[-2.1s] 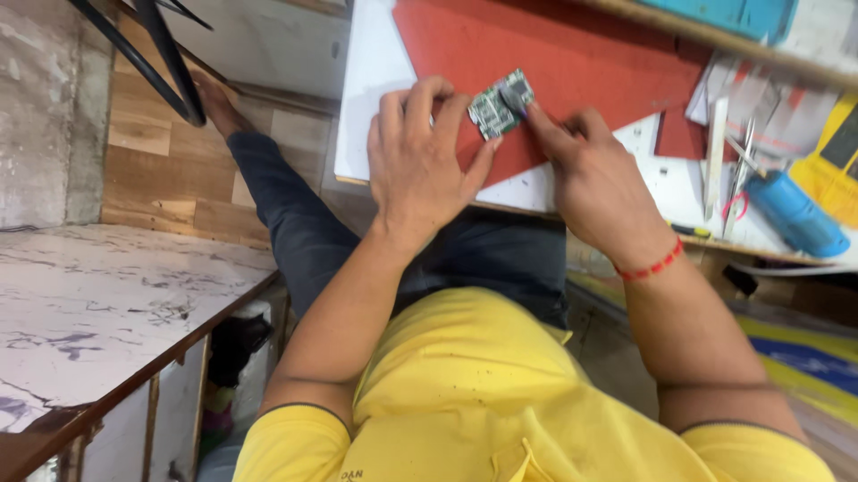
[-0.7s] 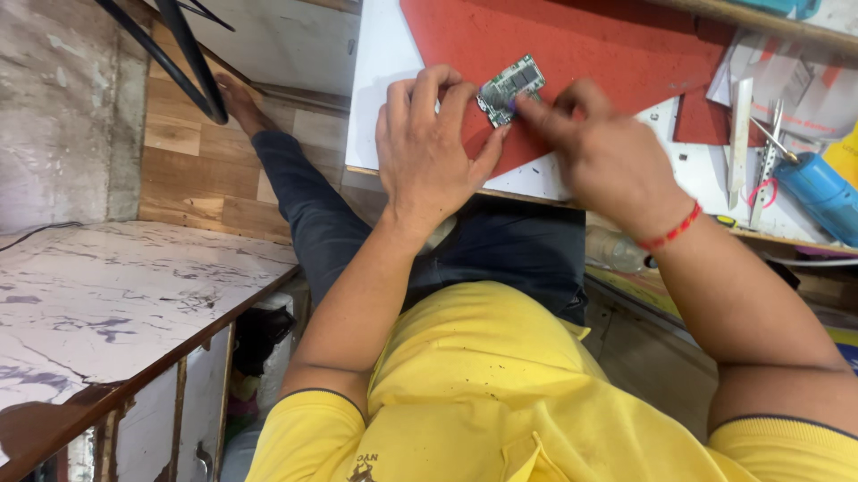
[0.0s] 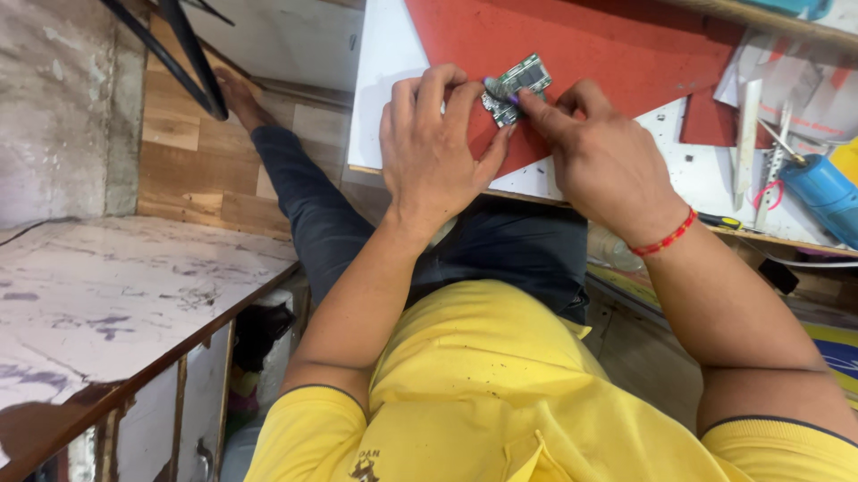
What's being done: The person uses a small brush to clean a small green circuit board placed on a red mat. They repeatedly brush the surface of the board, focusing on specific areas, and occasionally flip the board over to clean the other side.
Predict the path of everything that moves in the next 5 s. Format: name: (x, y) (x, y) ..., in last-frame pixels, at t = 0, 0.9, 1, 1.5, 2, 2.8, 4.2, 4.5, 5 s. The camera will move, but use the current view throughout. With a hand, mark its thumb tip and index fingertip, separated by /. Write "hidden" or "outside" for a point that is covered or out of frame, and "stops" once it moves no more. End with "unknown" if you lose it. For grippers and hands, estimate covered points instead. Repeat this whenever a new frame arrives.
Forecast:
small green circuit board: (516, 88) (517, 104) (523, 92) (514, 109) (509, 102) (491, 78) (483, 78) (471, 75) (472, 60)
purple and teal toothbrush: (523, 106) (536, 142) (521, 105) (545, 95) (549, 99) (469, 177) (443, 102) (471, 118) (473, 118)
left hand: (504, 130)/(477, 87) (510, 139)/(477, 83) (511, 145)/(478, 90) (507, 139)/(474, 75) (492, 123)/(479, 90) (493, 132)/(506, 172) (414, 160)/(447, 105) (438, 162)/(459, 106) (449, 163)/(454, 98)
right hand: (562, 135)/(523, 97) (574, 173)/(538, 129) (566, 142)/(524, 92) (584, 127)/(542, 68) (576, 132)/(545, 89) (527, 140)/(501, 93) (517, 95)/(519, 54) (512, 94)/(513, 52) (513, 76)/(513, 37)

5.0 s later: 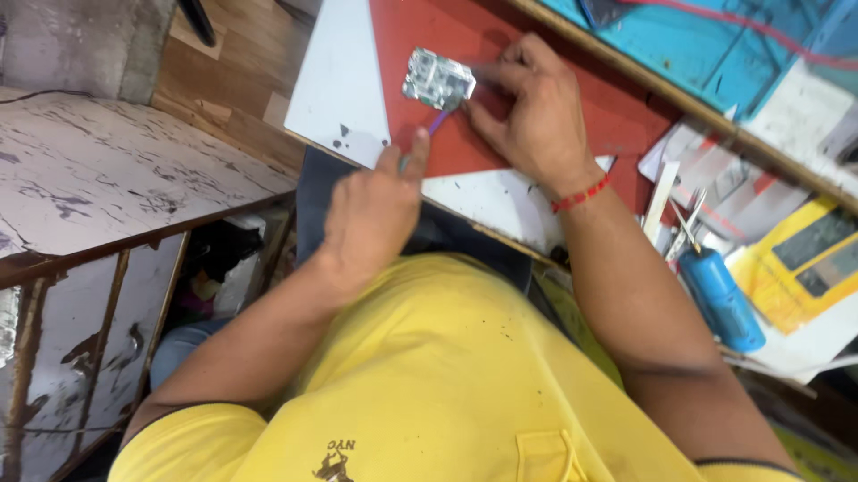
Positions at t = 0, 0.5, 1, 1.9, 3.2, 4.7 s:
purple and teal toothbrush: (429, 130) (420, 109) (423, 119) (400, 118) (400, 96) (399, 119)
left hand: (399, 163)/(417, 108) (398, 163)/(422, 113) (385, 143)/(416, 106) (354, 134)/(395, 101) (363, 132)/(404, 101) (351, 130)/(395, 100)
right hand: (471, 104)/(475, 71) (483, 116)/(481, 72) (483, 110)/(482, 71) (474, 126)/(465, 78) (474, 107)/(469, 74) (471, 113)/(471, 80)

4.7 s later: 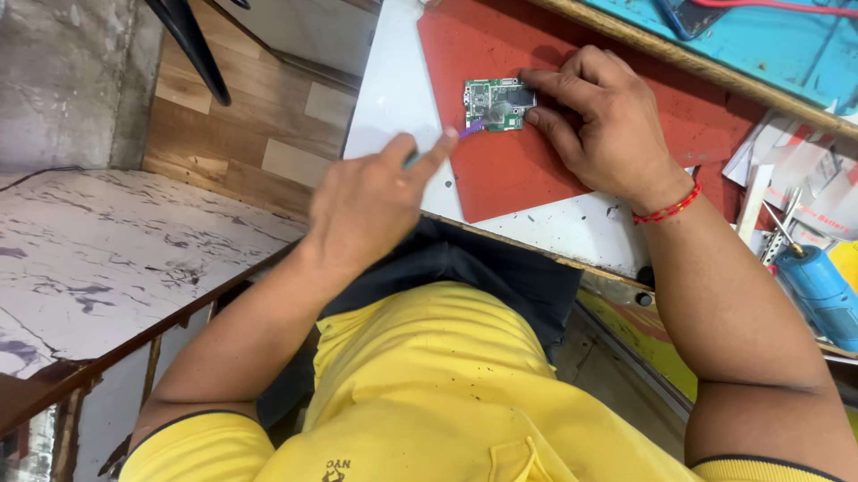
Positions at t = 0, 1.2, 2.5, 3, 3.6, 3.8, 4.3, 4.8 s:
purple and teal toothbrush: (453, 138) (443, 134) (445, 135) (447, 146) (435, 122) (442, 128) (437, 123) (433, 120)
left hand: (401, 157)/(447, 118) (401, 172)/(436, 131) (406, 179)/(444, 137) (405, 178)/(445, 135) (399, 171)/(436, 129) stops

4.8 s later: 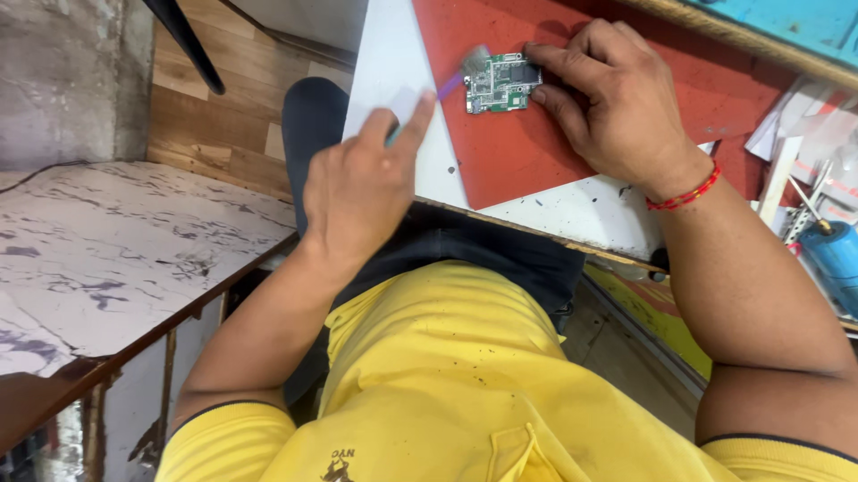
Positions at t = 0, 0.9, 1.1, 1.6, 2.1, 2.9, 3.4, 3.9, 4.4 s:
small green circuit board: (503, 83) (503, 78) (505, 86) (499, 86) (501, 81) (504, 84) (488, 72) (486, 90) (482, 87)
purple and teal toothbrush: (436, 98) (473, 134) (456, 122) (461, 128) (469, 131) (476, 132) (670, 110) (536, 85) (526, 90)
left hand: (399, 154)/(435, 104) (419, 172)/(460, 127) (415, 163)/(454, 112) (409, 167)/(445, 117) (412, 169)/(452, 115) (458, 170)/(472, 122) (499, 139)/(495, 95) (489, 132)/(459, 80) (491, 126)/(456, 81)
right hand: (548, 96)/(537, 59) (538, 90)/(538, 55) (543, 98)/(535, 60) (536, 100)/(530, 61) (540, 97)/(531, 56) (545, 93)/(547, 32) (642, 145)/(630, 113) (556, 152)/(529, 82) (557, 136)/(531, 71)

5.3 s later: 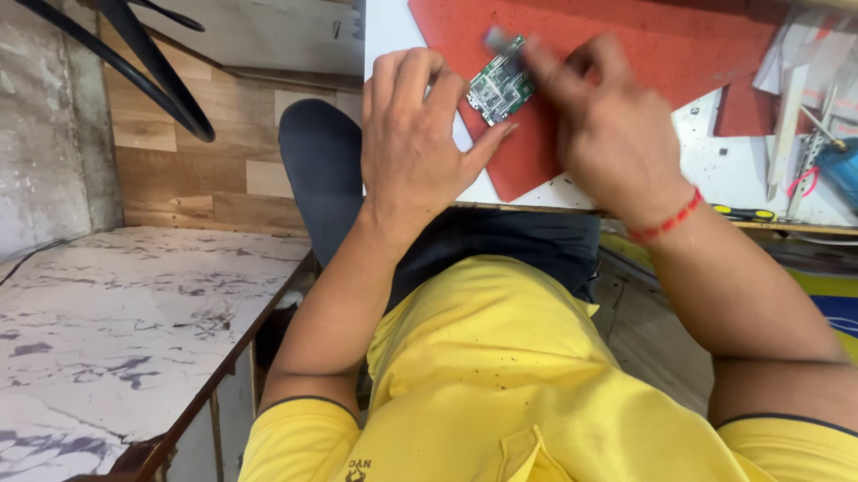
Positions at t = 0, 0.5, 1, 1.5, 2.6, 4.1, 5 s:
purple and teal toothbrush: (532, 59) (543, 90) (518, 90) (514, 117) (526, 96) (522, 124) (545, 100)
left hand: (502, 132)/(462, 93) (500, 129)/(461, 95) (503, 129)/(467, 97) (494, 127)/(457, 54) (495, 132)/(474, 48) (502, 138)/(471, 57) (495, 135)/(462, 91)
right hand: (570, 105)/(528, 51) (573, 126)/(536, 73) (560, 131)/(523, 81) (567, 137)/(517, 88) (564, 145)/(516, 88) (571, 161)/(517, 107) (588, 155)/(543, 92)

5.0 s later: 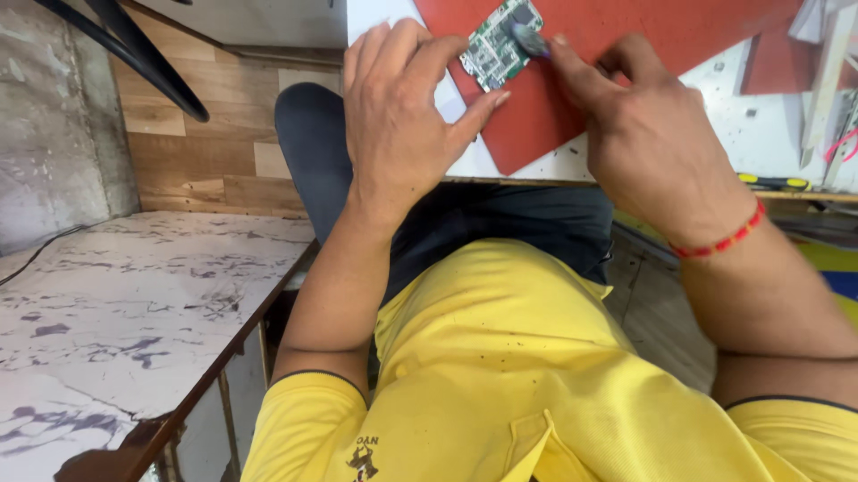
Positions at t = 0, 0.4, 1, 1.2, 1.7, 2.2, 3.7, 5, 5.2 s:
purple and teal toothbrush: (556, 58) (554, 64) (551, 16) (546, 14) (545, 33) (502, 48) (519, 30) (558, 41) (531, 62)
right hand: (603, 118)/(554, 49) (587, 94)/(544, 28) (582, 74)/(537, 22) (583, 63)/(538, 9) (579, 95)/(527, 43) (556, 107)/(509, 40) (563, 90)/(520, 31) (587, 96)/(552, 30) (572, 115)/(525, 50)

